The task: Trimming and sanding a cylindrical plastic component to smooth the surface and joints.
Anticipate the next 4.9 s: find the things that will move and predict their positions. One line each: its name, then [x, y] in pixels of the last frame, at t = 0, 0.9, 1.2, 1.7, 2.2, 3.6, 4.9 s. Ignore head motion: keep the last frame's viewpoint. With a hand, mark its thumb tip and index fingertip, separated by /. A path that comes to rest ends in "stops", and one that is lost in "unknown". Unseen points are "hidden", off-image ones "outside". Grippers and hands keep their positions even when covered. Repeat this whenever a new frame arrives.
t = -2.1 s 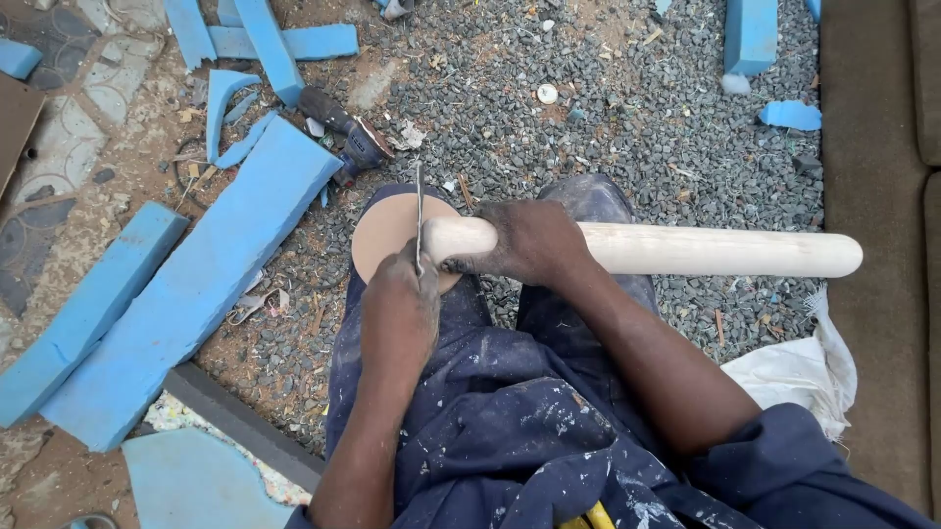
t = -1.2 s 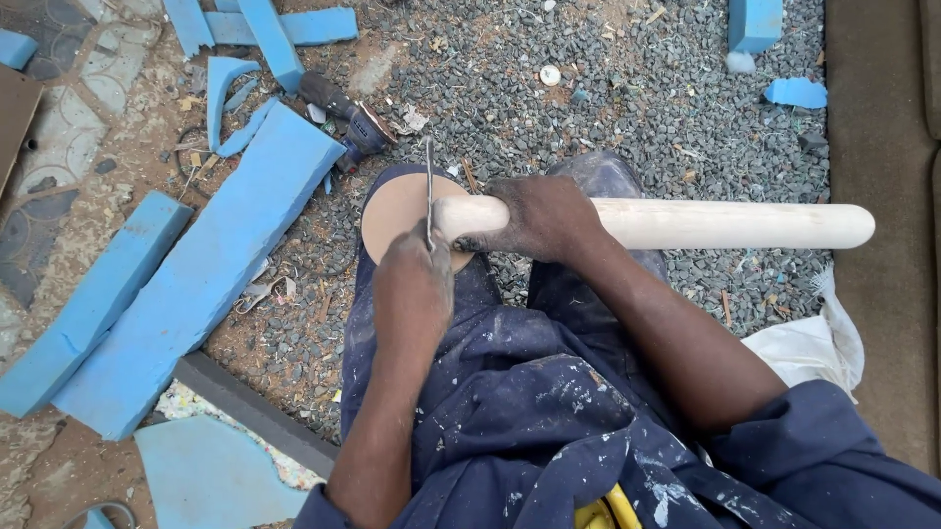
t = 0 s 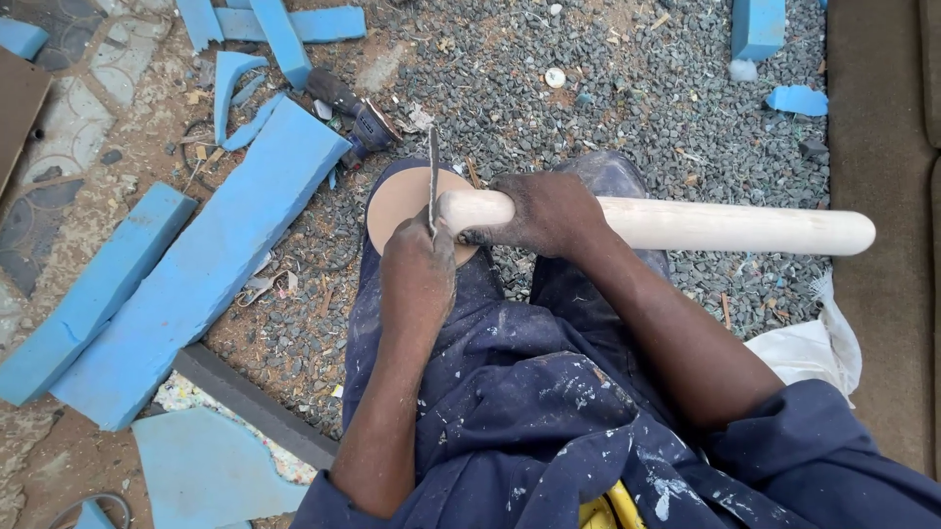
flat dark sanding strip: [432, 179] [441, 177] [444, 202] [454, 190] [444, 185] [427, 180] [409, 198]
left hand: [436, 224]/[430, 220] [438, 223]/[427, 209] [450, 245]/[431, 226] [458, 240]/[435, 205] [452, 208]/[434, 170] [445, 198]/[430, 182] [416, 217]/[409, 207]
right hand: [481, 235]/[505, 205] [476, 233]/[501, 202] [475, 236]/[500, 205] [481, 237]/[501, 208] [476, 237]/[501, 207] [475, 241]/[497, 209] [462, 245]/[469, 179]

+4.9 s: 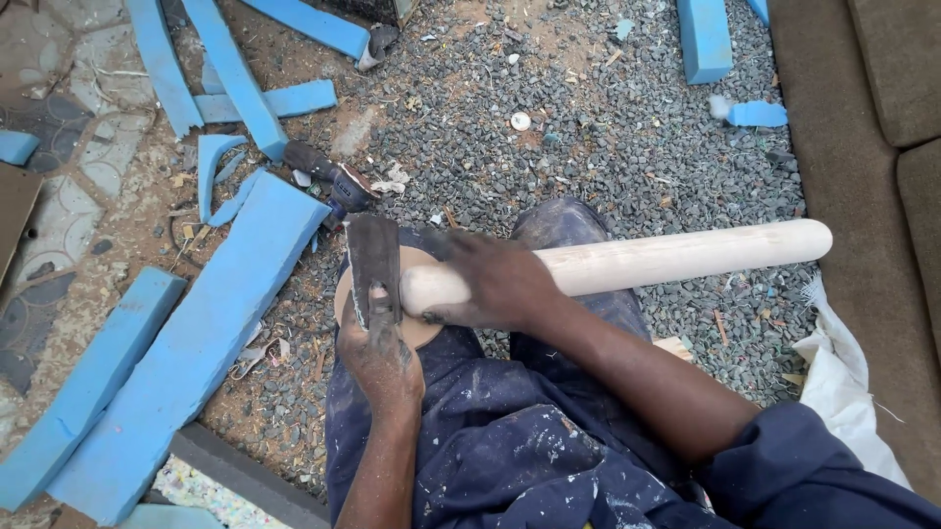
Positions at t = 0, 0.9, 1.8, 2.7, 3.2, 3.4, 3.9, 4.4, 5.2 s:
flat dark sanding strip: [375, 270] [393, 268] [380, 271] [388, 238] [389, 229] [384, 258] [389, 227] [380, 248] [383, 256]
left hand: [382, 289]/[378, 277] [400, 288]/[394, 269] [392, 292]/[383, 273] [394, 255]/[383, 242] [391, 250]/[387, 234] [405, 277]/[396, 261] [396, 244]/[386, 230] [397, 267]/[390, 255] [391, 279]/[384, 253]
right hand: [429, 311]/[432, 244] [432, 322]/[428, 265] [431, 320]/[423, 266] [433, 310]/[421, 265] [431, 308]/[420, 264] [433, 308]/[421, 264] [432, 304]/[426, 263] [426, 308]/[417, 257] [429, 305]/[417, 251]

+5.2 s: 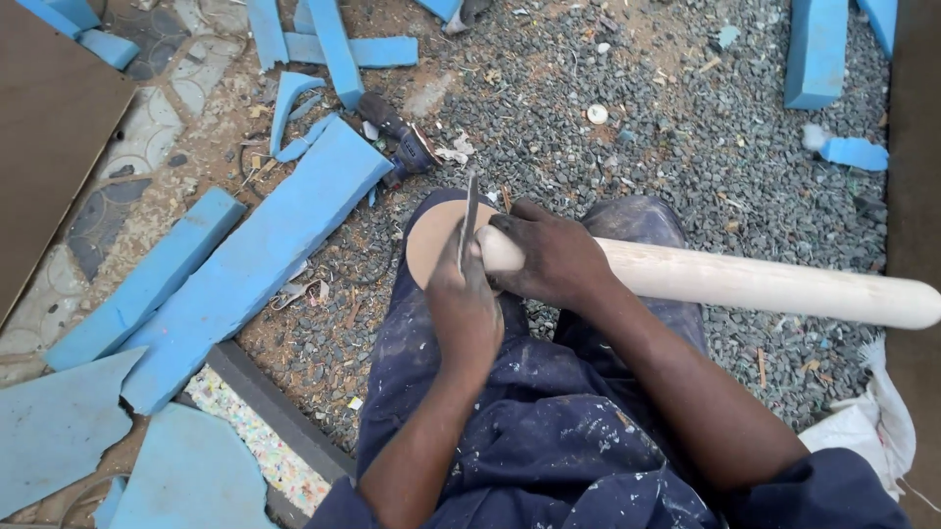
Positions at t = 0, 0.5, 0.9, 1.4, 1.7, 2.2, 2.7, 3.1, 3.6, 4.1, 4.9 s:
long white plastic cylinder: [706, 278] [703, 278] [676, 282] [677, 277] [689, 288] [704, 296] [706, 285] [708, 278] [706, 282] [711, 286] [710, 292]
flat dark sanding strip: [469, 222] [469, 205] [408, 229] [425, 200] [441, 218] [470, 228] [486, 232] [482, 233] [486, 224] [483, 230] [485, 219]
left hand: [475, 246]/[468, 219] [470, 235]/[461, 210] [399, 248]/[407, 240] [423, 224]/[423, 204] [439, 246]/[438, 220] [471, 257]/[460, 216] [486, 283]/[477, 277] [484, 279]/[474, 266] [485, 269]/[476, 253] [487, 270]/[477, 255] [483, 256]/[477, 252]
right hand: [499, 280]/[495, 225] [493, 273]/[497, 219] [486, 282]/[498, 226] [486, 245]/[516, 216] [499, 260]/[510, 225] [507, 279]/[520, 213] [501, 279]/[518, 214] [498, 284]/[513, 219] [496, 288]/[513, 225] [496, 280]/[520, 220] [493, 283]/[522, 226]

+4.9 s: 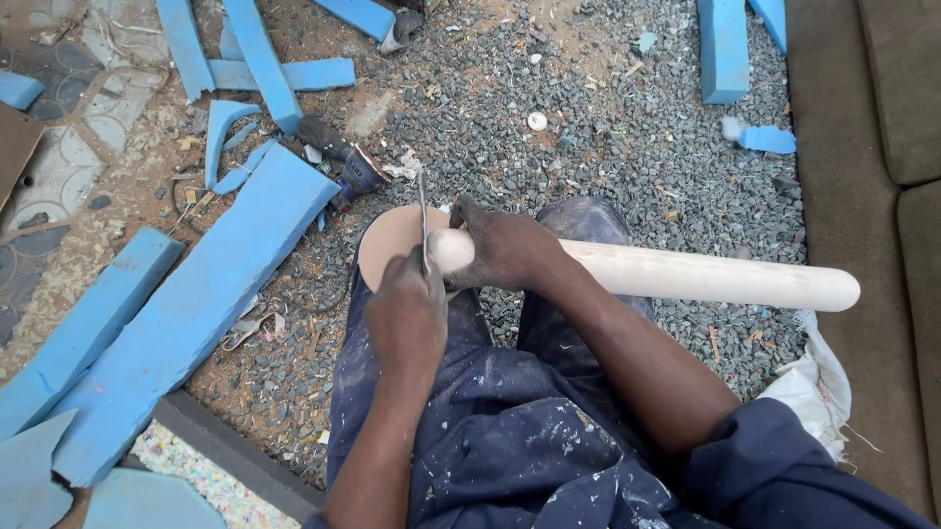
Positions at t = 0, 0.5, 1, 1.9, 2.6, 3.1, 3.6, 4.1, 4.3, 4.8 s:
flat dark sanding strip: [423, 222] [428, 246] [428, 235] [437, 249] [427, 231] [413, 259] [405, 249] [415, 242] [411, 227] [412, 224]
left hand: [424, 259]/[419, 256] [433, 278]/[424, 270] [429, 274]/[421, 265] [440, 280]/[431, 266] [432, 266]/[425, 255] [421, 293]/[422, 310] [421, 284]/[429, 306] [425, 278]/[424, 267] [418, 263]/[420, 255] [418, 262]/[418, 255]

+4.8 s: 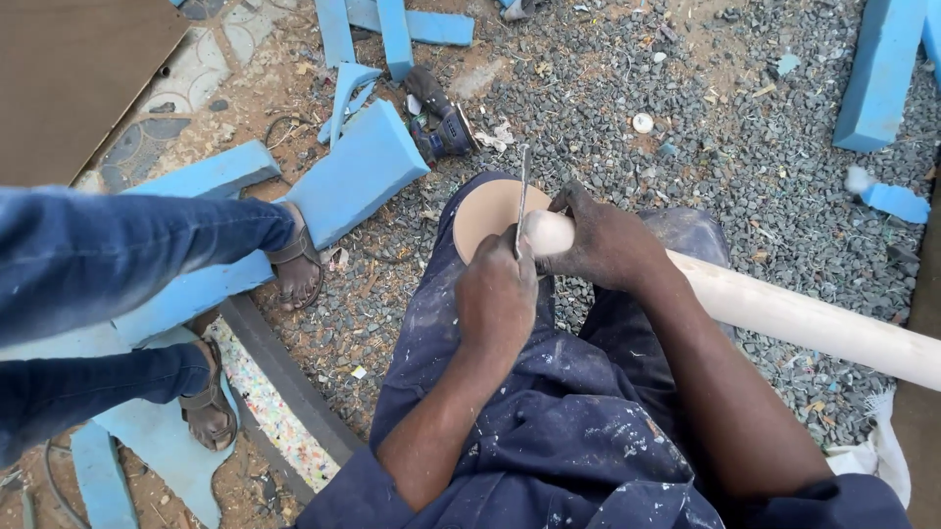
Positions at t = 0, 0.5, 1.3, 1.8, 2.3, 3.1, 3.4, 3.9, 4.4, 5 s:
long white plastic cylinder: [747, 303] [747, 303] [736, 295] [732, 295] [734, 297] [736, 293] [730, 299] [721, 293] [722, 290] [729, 290]
flat dark sanding strip: [522, 203] [525, 201] [517, 209] [516, 191] [520, 199] [514, 187] [459, 162] [481, 169] [483, 173] [486, 175]
left hand: [520, 240]/[517, 235] [525, 241]/[519, 237] [519, 250]/[523, 274] [517, 232]/[516, 249] [520, 239]/[518, 245] [510, 225]/[508, 247] [469, 200]/[473, 226] [488, 207]/[486, 218] [491, 209]/[481, 208] [493, 212]/[485, 223]
right hand: [540, 268]/[565, 213] [537, 267]/[565, 212] [539, 273]/[564, 215] [537, 275]/[563, 215] [535, 270]/[561, 213] [532, 270]/[558, 215] [528, 274]/[539, 217] [518, 263]/[516, 254] [523, 253]/[539, 213] [524, 218]/[536, 215]

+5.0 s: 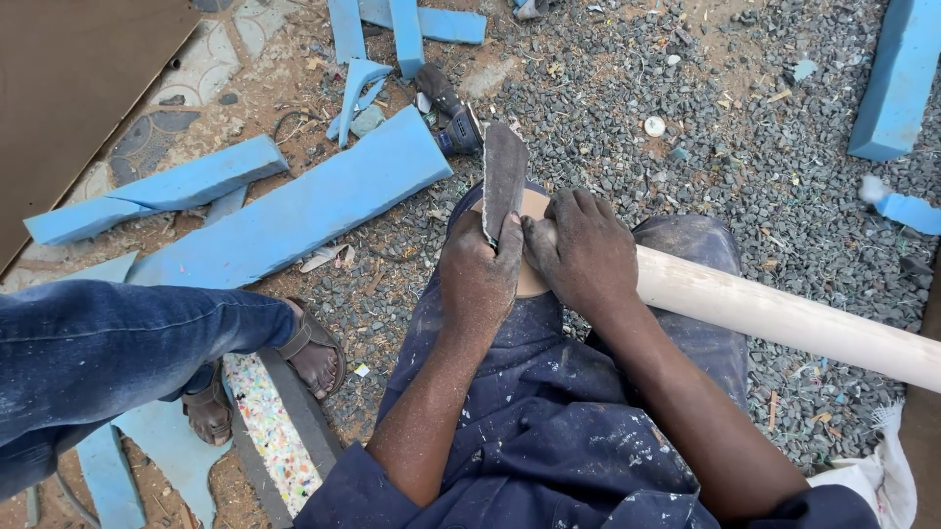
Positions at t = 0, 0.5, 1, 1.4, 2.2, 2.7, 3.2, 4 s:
long white plastic cylinder: [750, 306] [759, 313] [757, 317] [758, 315] [763, 309] [766, 322] stops
flat dark sanding strip: [503, 181] [551, 207] [551, 227] [539, 206] [535, 213] [538, 206] [543, 203] [543, 193]
left hand: [508, 219]/[500, 229] [537, 246]/[532, 228] [539, 264]/[537, 243] [529, 248]/[523, 231] [530, 260]/[520, 248] [535, 258]/[521, 238] [540, 255]/[526, 233] [531, 240]/[523, 235]
right hand: [540, 226]/[551, 222] [554, 272]/[578, 215] [556, 273]/[576, 216] [556, 273]/[570, 213] [545, 275]/[566, 213] [548, 257]/[565, 210] [553, 262]/[563, 214] [551, 268]/[563, 217]

